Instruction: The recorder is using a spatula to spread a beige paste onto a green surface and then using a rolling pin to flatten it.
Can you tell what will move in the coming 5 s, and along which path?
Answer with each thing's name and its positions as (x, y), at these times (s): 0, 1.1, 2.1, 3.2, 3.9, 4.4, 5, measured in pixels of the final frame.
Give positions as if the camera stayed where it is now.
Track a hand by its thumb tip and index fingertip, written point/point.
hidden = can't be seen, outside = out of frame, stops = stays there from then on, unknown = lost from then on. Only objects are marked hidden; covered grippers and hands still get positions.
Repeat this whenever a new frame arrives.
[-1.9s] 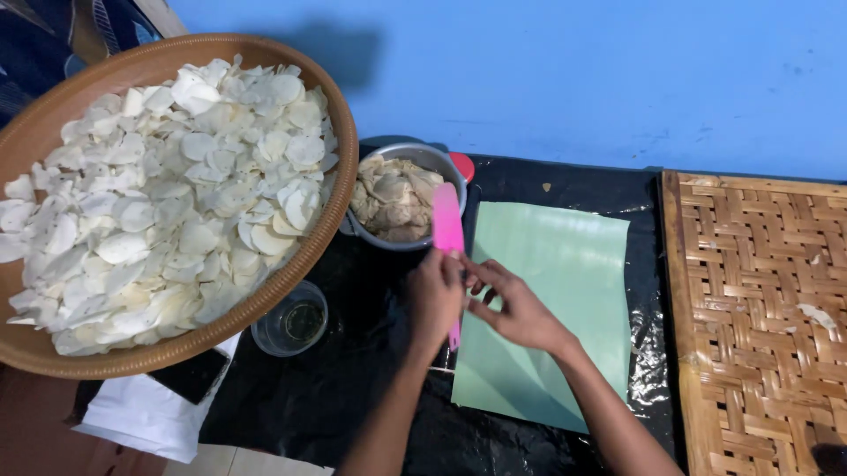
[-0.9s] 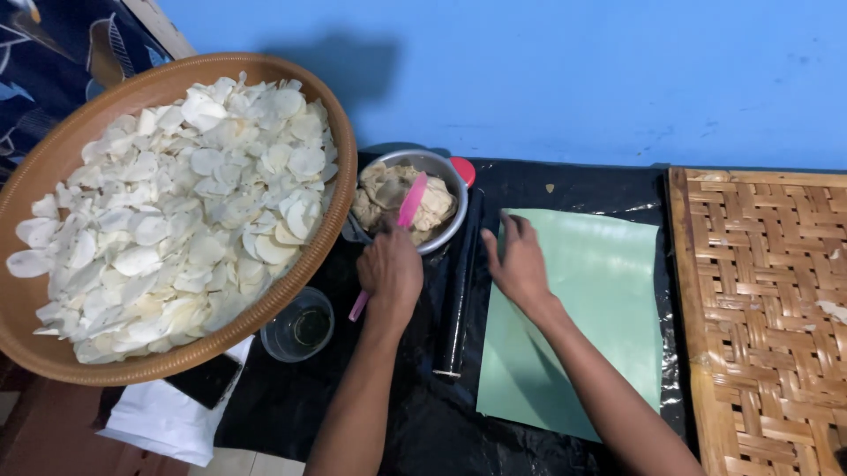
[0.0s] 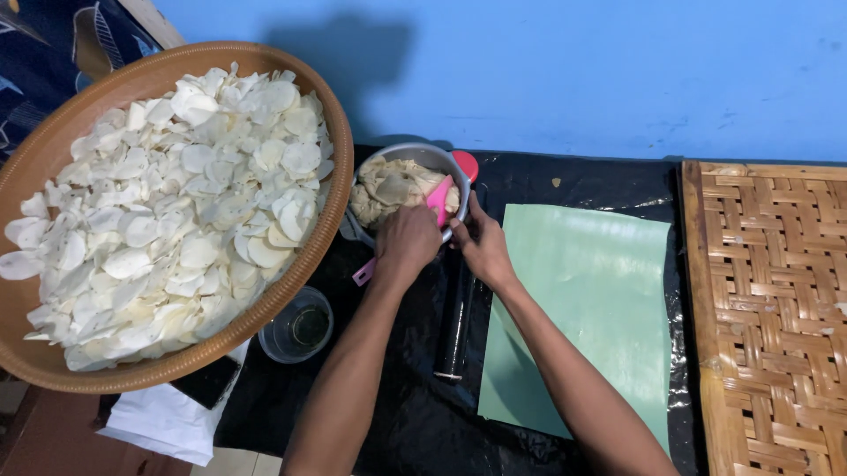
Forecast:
pink spatula: (421, 219) (476, 279) (487, 364) (488, 378) (476, 374) (476, 383) (425, 315)
portion of beige dough: (451, 200) (514, 243) (528, 333) (526, 346) (532, 344) (527, 347) (525, 347)
left hand: (435, 215)/(428, 229) (477, 264)/(468, 286) (486, 387)/(506, 337) (488, 407)/(503, 350) (479, 408)/(503, 349) (468, 423)/(492, 362) (432, 335)/(427, 298)
right hand: (452, 222)/(472, 190) (541, 284)/(576, 235) (568, 275)/(582, 237) stops

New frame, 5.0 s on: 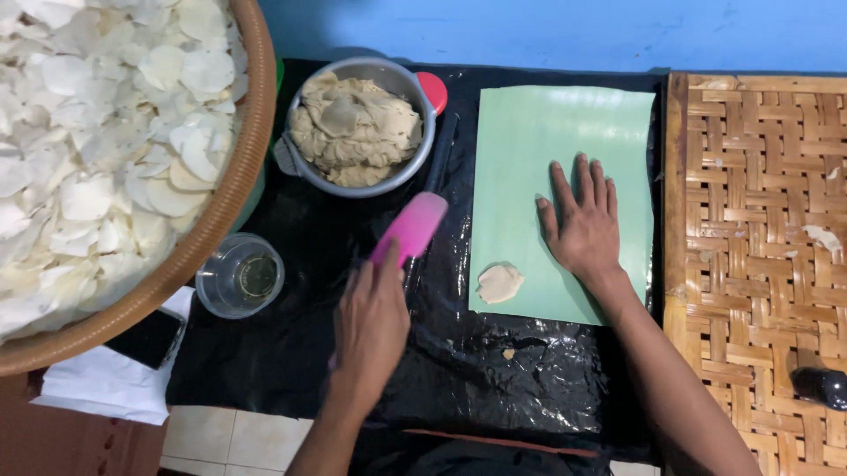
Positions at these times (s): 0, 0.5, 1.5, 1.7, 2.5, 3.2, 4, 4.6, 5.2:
pink spatula: (389, 254) (386, 232) stops
black rolling pin: (431, 201) (431, 201) (509, 289) (511, 286) (511, 245) (505, 294) (508, 275) (510, 298) (508, 257)
left hand: (397, 275)/(391, 236) (407, 249)/(394, 229) (440, 309)/(461, 274) (456, 311)/(463, 270) (489, 227)/(470, 195) (480, 318)/(476, 278) (493, 263)/(472, 211) (475, 315)/(475, 281) (489, 231)/(467, 185)
right hand: (542, 203)/(556, 163) (543, 206)/(556, 166) (536, 295)/(544, 263) (533, 303)/(547, 267) (550, 185)/(569, 159) (530, 306)/(549, 272) (540, 255)/(556, 215) (537, 323)/(555, 276) (535, 225)/(546, 182)

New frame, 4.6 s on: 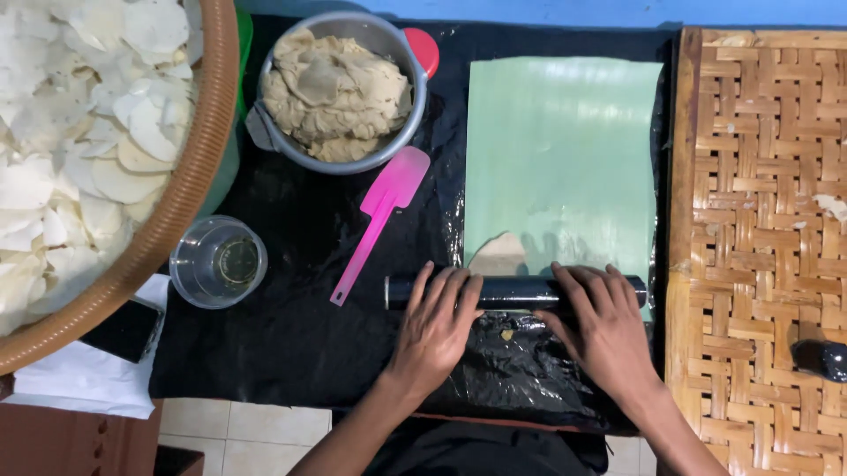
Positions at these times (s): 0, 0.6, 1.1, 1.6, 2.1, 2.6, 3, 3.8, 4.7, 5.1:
pink spatula: (381, 217) (381, 217) (381, 217) (381, 217) (381, 217) (363, 213) (359, 238) (353, 129) (373, 140) (370, 144)
black rolling pin: (515, 292) (512, 247) (512, 215) (509, 253) (510, 215) (492, 198) (509, 206) stops
left hand: (477, 310)/(477, 274) (491, 218)/(466, 167) (500, 216)/(487, 185) (487, 277)/(482, 240) (505, 194)/(479, 144) (380, 214)/(367, 194) (361, 266)/(349, 235) (353, 137)/(344, 135) (384, 122)/(374, 137) (377, 124)/(365, 149)
right hand: (542, 315)/(562, 266) (541, 210)/(554, 160) (577, 114)/(591, 95) (543, 254)/(562, 224) (548, 179)/(556, 137) (552, 118)/(557, 107) (547, 128)/(554, 122) (424, 116)/(417, 104) (419, 123)/(408, 101) (423, 123)/(411, 94)

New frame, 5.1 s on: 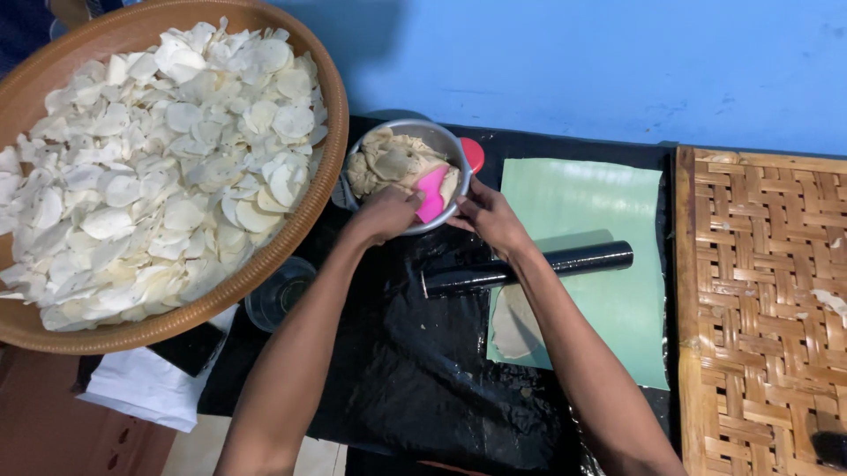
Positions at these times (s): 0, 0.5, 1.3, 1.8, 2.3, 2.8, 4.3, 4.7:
pink spatula: (417, 206) (421, 219) (506, 334) (495, 337) (504, 324) (500, 341) (539, 373) (543, 376)
portion of beige dough: (449, 184) (457, 186) (563, 327) (551, 330) (551, 312) (558, 325) stops
left hand: (424, 192)/(411, 212) (420, 210)/(408, 243) (508, 350)/(529, 321) (474, 361)/(519, 324) (495, 338)/(523, 309) (477, 365)/(518, 331) (545, 393)/(557, 359) (544, 393)/(555, 358)
right hand: (460, 196)/(453, 174) (477, 217)/(475, 193) (586, 374)/(584, 362) (587, 372)/(592, 366) (587, 369)/(590, 365) (585, 371)/(589, 360) (612, 375)/(617, 359) (608, 377)/(618, 372)

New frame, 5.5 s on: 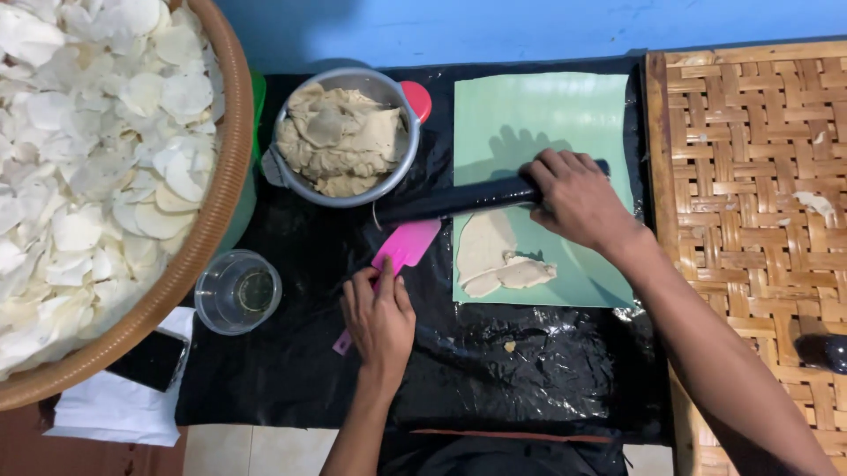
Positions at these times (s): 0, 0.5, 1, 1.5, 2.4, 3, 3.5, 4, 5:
black rolling pin: (490, 194) (527, 265) (539, 276) (541, 291) (541, 242) (528, 246) (528, 299) (527, 261) (531, 239)
left hand: (397, 283)/(392, 258) (498, 286)/(497, 243) (470, 300)/(504, 259) (474, 305)/(495, 274) (513, 208)/(493, 162) (496, 263)/(503, 223) (501, 316)/(494, 270) (509, 236)/(492, 188) (512, 225)/(495, 180)
right hand: (537, 211)/(529, 171) (584, 296)/(574, 246) (575, 299)/(586, 251) (584, 317)/(590, 284) (578, 212)/(591, 177) (575, 237)/(584, 221) (558, 314)/(574, 273) (565, 226)/(575, 189) (564, 215)/(573, 180)

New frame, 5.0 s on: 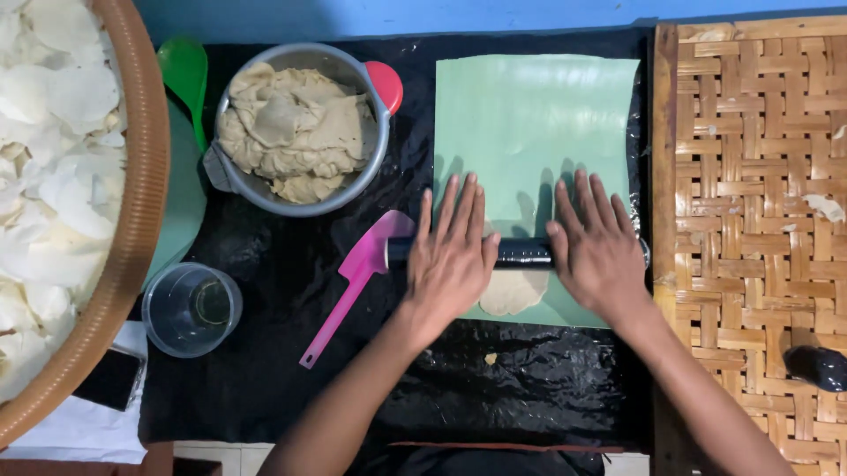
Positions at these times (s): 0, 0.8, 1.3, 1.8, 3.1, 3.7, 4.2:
pink spatula: (357, 283) (357, 283) (357, 283) (357, 283) (312, 237) (326, 177) (332, 180)
black rolling pin: (516, 253) (512, 208) (514, 297) (513, 237) (530, 200) stops
left hand: (496, 237)/(476, 186) (499, 235)/(495, 188) (498, 325)/(489, 281) (499, 198)/(478, 148) (308, 270)/(302, 267) (324, 186)/(319, 182) (335, 189)/(325, 188)
right hand: (554, 225)/(565, 182) (587, 137)/(587, 137) (559, 311)/(576, 278) (550, 203)/(563, 161) (399, 116)/(409, 95) (397, 168)/(426, 126) (395, 173)/(426, 125)

